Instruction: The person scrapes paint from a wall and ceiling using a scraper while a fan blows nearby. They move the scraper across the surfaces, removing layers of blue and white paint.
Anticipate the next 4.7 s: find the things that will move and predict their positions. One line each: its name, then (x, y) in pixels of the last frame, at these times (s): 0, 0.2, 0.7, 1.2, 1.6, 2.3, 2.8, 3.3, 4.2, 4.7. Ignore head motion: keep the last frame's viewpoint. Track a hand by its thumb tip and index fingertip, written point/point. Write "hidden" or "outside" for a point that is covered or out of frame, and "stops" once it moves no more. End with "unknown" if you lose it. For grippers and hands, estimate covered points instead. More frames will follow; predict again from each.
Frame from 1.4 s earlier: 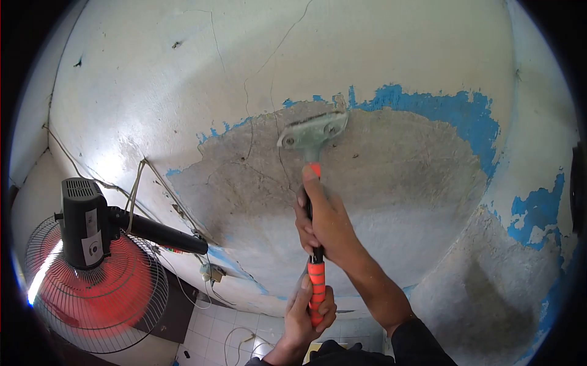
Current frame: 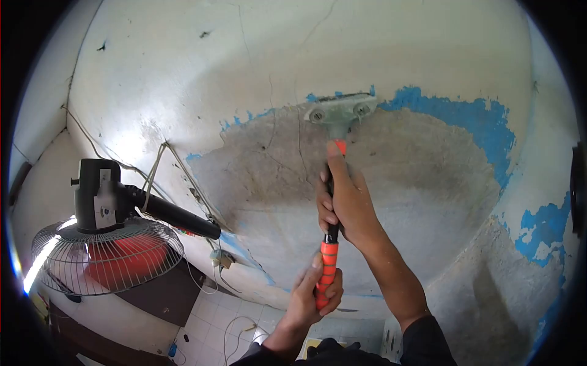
paint scraper with orange and black handle: (340, 147) (361, 166) (385, 157) (390, 168) (397, 198) (428, 222) (460, 225) (477, 218) (475, 219) (483, 214)
left hand: (315, 260)/(335, 248) (330, 267)/(352, 265) (352, 265)/(372, 266) (362, 267)/(380, 265) (365, 278)/(371, 280) (431, 236)/(431, 248) (458, 222)/(467, 244) (474, 221)/(476, 242) (473, 220)/(476, 243) (480, 215)/(484, 238)
right hand: (335, 144)/(327, 180) (360, 164)/(345, 196) (386, 156)/(371, 189) (391, 172)/(377, 197) (386, 241)/(371, 250) (400, 284)/(405, 278) (431, 293)/(442, 283) (449, 293)/(458, 282) (449, 290)/(458, 280) (459, 287)/(468, 276)

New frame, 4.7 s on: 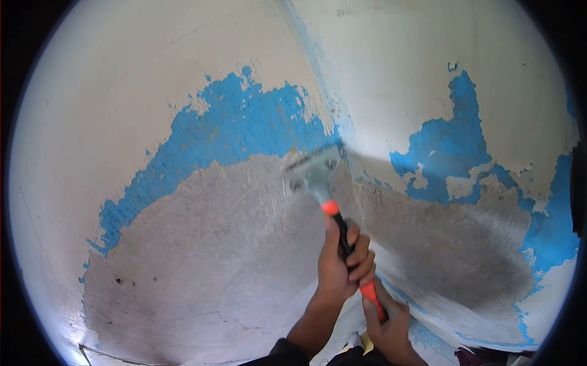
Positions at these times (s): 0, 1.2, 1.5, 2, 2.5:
paint scraper with orange and black handle: (330, 209) (325, 226) (327, 222) (324, 222) (324, 216)
left hand: (324, 220)/(351, 241) (320, 235)/(350, 253) (320, 231)/(353, 250) (317, 234)/(349, 253) (317, 228)/(349, 248)

